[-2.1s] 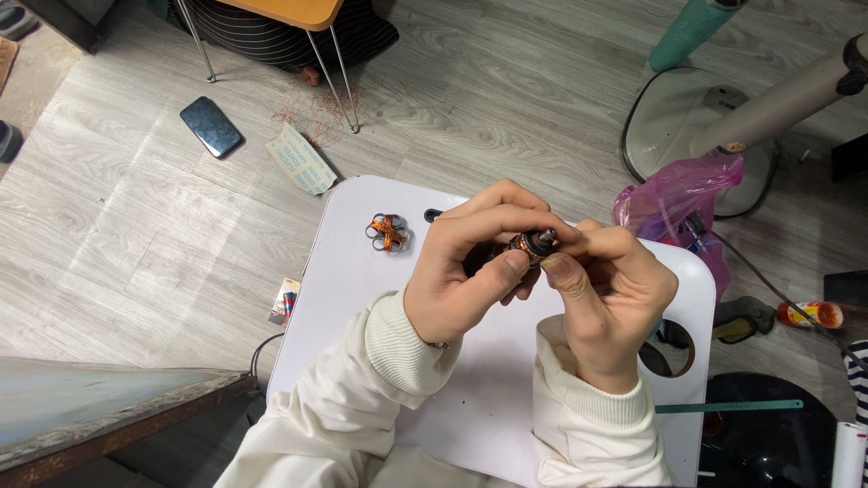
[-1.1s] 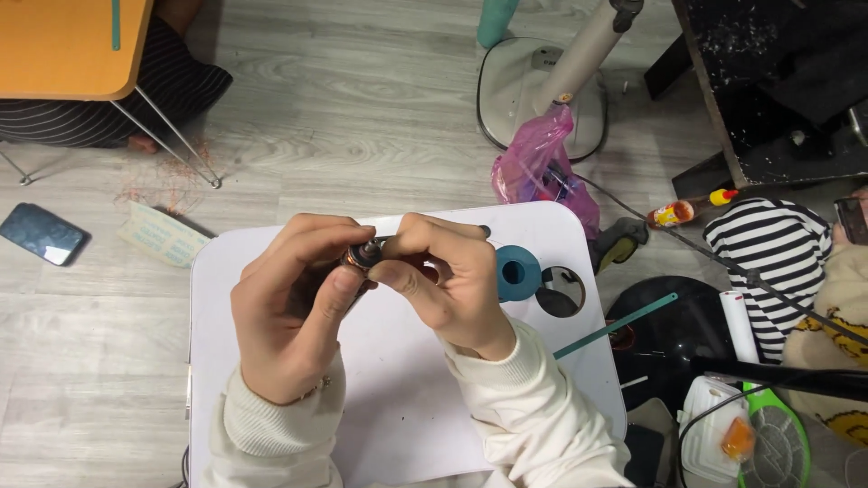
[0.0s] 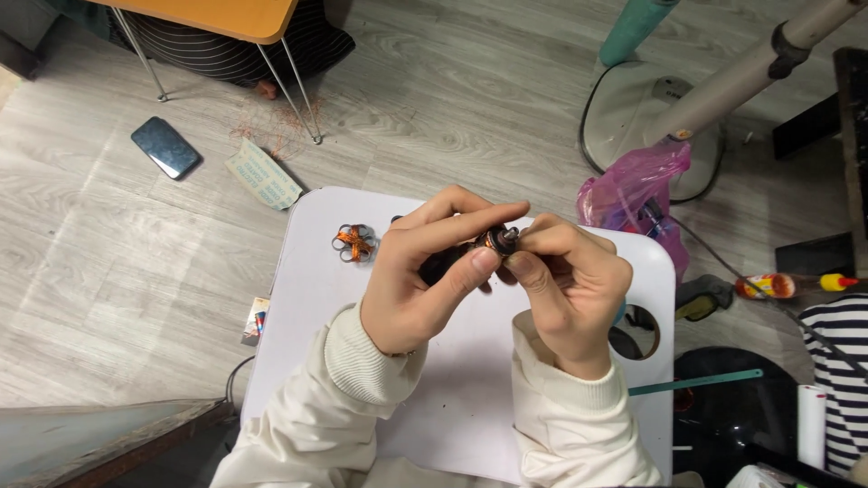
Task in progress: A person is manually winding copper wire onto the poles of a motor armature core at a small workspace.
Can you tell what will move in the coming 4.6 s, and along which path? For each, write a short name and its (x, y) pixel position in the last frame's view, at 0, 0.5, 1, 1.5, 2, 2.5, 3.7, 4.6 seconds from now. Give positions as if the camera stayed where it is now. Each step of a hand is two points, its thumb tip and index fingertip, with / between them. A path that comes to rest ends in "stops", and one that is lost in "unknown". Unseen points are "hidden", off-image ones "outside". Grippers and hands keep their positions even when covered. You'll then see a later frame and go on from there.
motor armature with copper windings: (477, 249) (481, 249) (480, 245) (478, 257) (461, 248) (458, 246) (468, 252) (469, 249)
left hand: (495, 257)/(518, 212) (500, 263)/(528, 212) (482, 244)/(505, 207) (466, 240)/(485, 194) (468, 237)/(491, 220) (472, 244)/(493, 220) (474, 267)/(491, 237) (481, 261)/(496, 207)
right hand: (503, 260)/(511, 259) (500, 257)/(508, 264) (513, 249)/(519, 255) (518, 251)/(518, 253) (550, 244)/(547, 207) (532, 275)/(554, 209) (504, 263)/(512, 248) (498, 258)/(498, 206)

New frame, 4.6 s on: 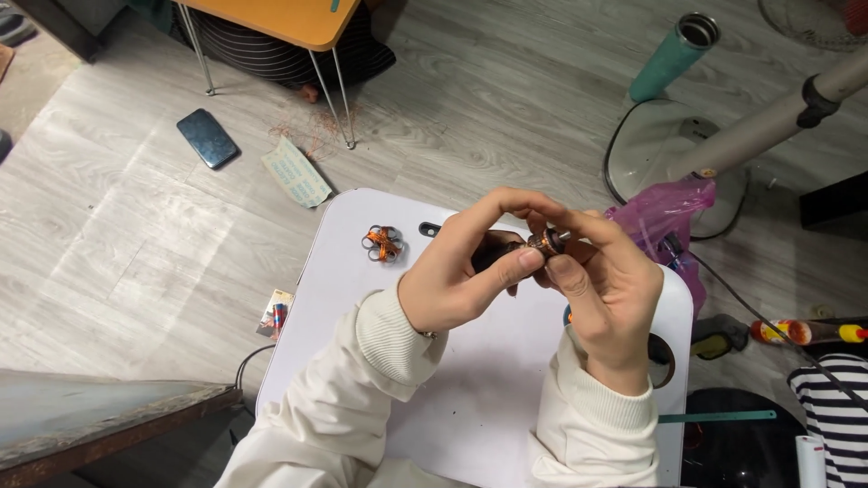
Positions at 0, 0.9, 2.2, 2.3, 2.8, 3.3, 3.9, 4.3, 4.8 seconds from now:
motor armature with copper windings: (522, 248) (540, 240) (530, 258) (529, 264) (543, 249) (537, 252) (535, 266) (535, 254) (528, 256)
left hand: (537, 259)/(555, 209) (555, 250)/(564, 220) (549, 283)/(548, 225) (551, 295)/(550, 230) (554, 260)/(561, 212) (555, 268)/(561, 213) (559, 287)/(555, 234) (549, 265)/(547, 226) (545, 260)/(543, 227)
right hand: (548, 259)/(551, 211) (578, 232)/(577, 211) (563, 251)/(573, 230) (561, 254)/(566, 230) (578, 240)/(581, 222) (574, 240)/(578, 226) (573, 250)/(582, 232) (572, 250)/(580, 233) (561, 247)/(570, 234)

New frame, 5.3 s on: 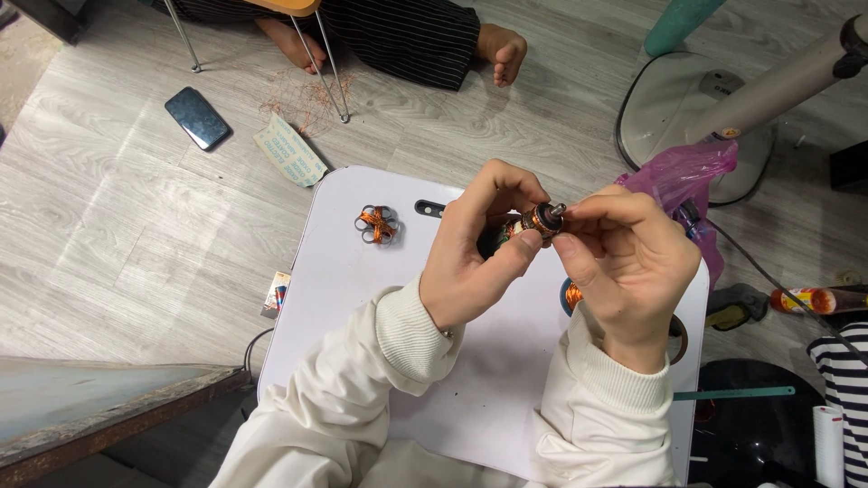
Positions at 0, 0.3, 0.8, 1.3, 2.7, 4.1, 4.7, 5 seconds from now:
motor armature with copper windings: (521, 229) (518, 229) (519, 221) (518, 209) (512, 218) (526, 203) (512, 210) (512, 213)
left hand: (538, 231)/(541, 199) (533, 232)/(537, 202) (533, 223)/(550, 208) (530, 214)/(565, 189) (520, 233)/(574, 188) (541, 213)/(557, 139) (531, 222)/(564, 182) (531, 226)/(564, 190)
right hand: (547, 228)/(564, 215) (548, 227)/(562, 226) (546, 214)/(553, 226) (547, 205)/(553, 215) (538, 212)/(539, 229) (554, 205)/(558, 198) (537, 213)/(551, 219) (539, 216)/(553, 221)

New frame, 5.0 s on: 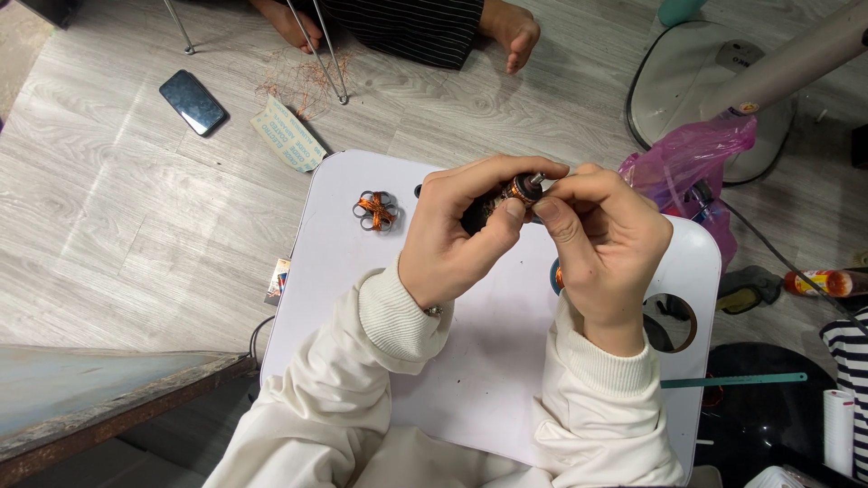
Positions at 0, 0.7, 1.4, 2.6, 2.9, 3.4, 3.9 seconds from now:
motor armature with copper windings: (505, 198) (506, 202) (516, 198) (511, 205) (510, 208) (529, 194) (522, 197)
left hand: (523, 211)/(558, 174) (524, 217)/(560, 181) (535, 214)/(564, 149) (524, 212)/(559, 188) (523, 230)/(568, 181) (544, 216)/(570, 163) (538, 202)/(565, 179)
right hand: (534, 201)/(548, 206) (531, 207)/(549, 210) (546, 201)/(563, 205) (541, 217)/(555, 216) (542, 208)/(561, 209) (551, 198)/(569, 204) (544, 203)/(563, 206)

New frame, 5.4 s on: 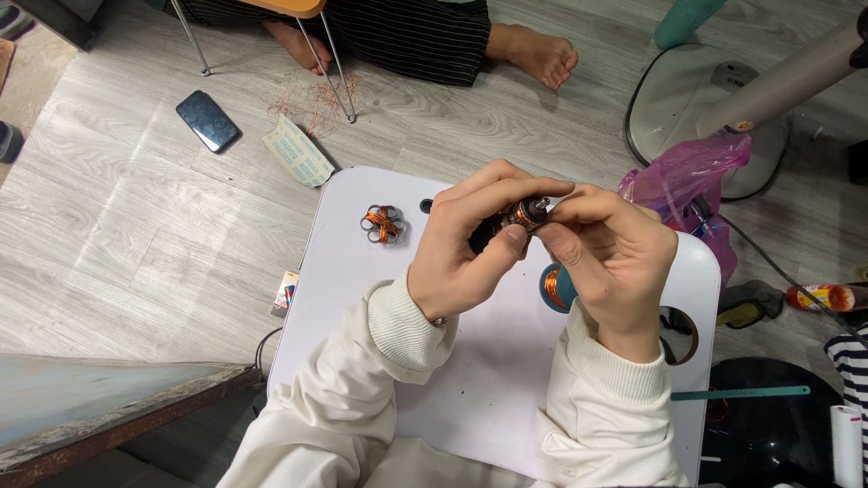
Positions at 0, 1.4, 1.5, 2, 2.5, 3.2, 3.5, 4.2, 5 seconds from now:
left hand: (534, 232)/(564, 191) (527, 246)/(548, 198) (528, 243)/(552, 195) (534, 220)/(562, 188) (527, 204)/(563, 167) (517, 239)/(553, 198) (513, 238)/(547, 201) (526, 217)/(556, 173) (527, 234)/(555, 191)
right hand: (541, 234)/(553, 222) (538, 229)/(550, 224) (541, 227)/(552, 218) (537, 227)/(552, 221) (545, 213)/(560, 209) (535, 227)/(549, 224) (533, 227)/(547, 226) (533, 214)/(551, 219) (532, 221)/(550, 225)

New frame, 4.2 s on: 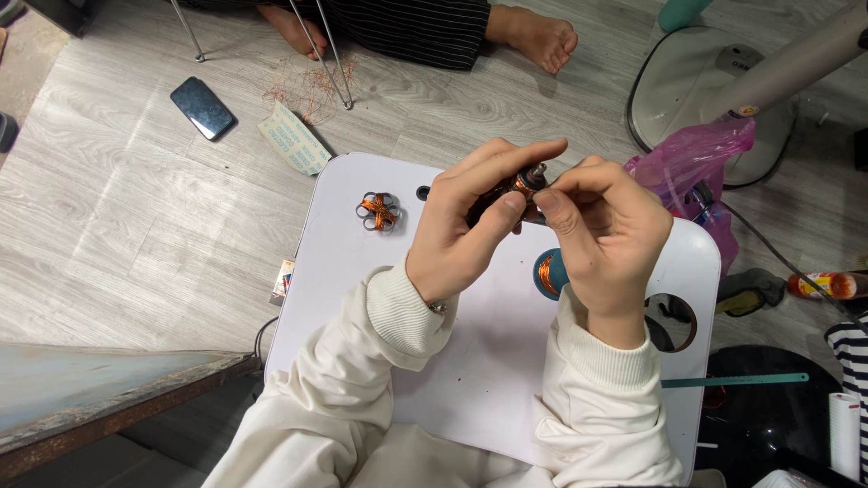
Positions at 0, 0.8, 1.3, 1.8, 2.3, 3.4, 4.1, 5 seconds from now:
motor armature with copper windings: (511, 191) (501, 201) (505, 197) (507, 190) (508, 191) (536, 188) (526, 207) (522, 204)
left hand: (526, 197)/(559, 151) (528, 215)/(558, 170) (522, 190)/(556, 162) (526, 186)/(560, 152) (518, 185)/(554, 151) (543, 189)/(574, 151) (536, 215)/(565, 181) (539, 216)/(566, 192)
right hand: (534, 194)/(553, 200) (533, 202)/(552, 206) (540, 194)/(542, 187) (553, 484)/outside (569, 300)/(584, 282) (563, 189)/(558, 218) (551, 205)/(551, 228) (553, 207)/(552, 227)

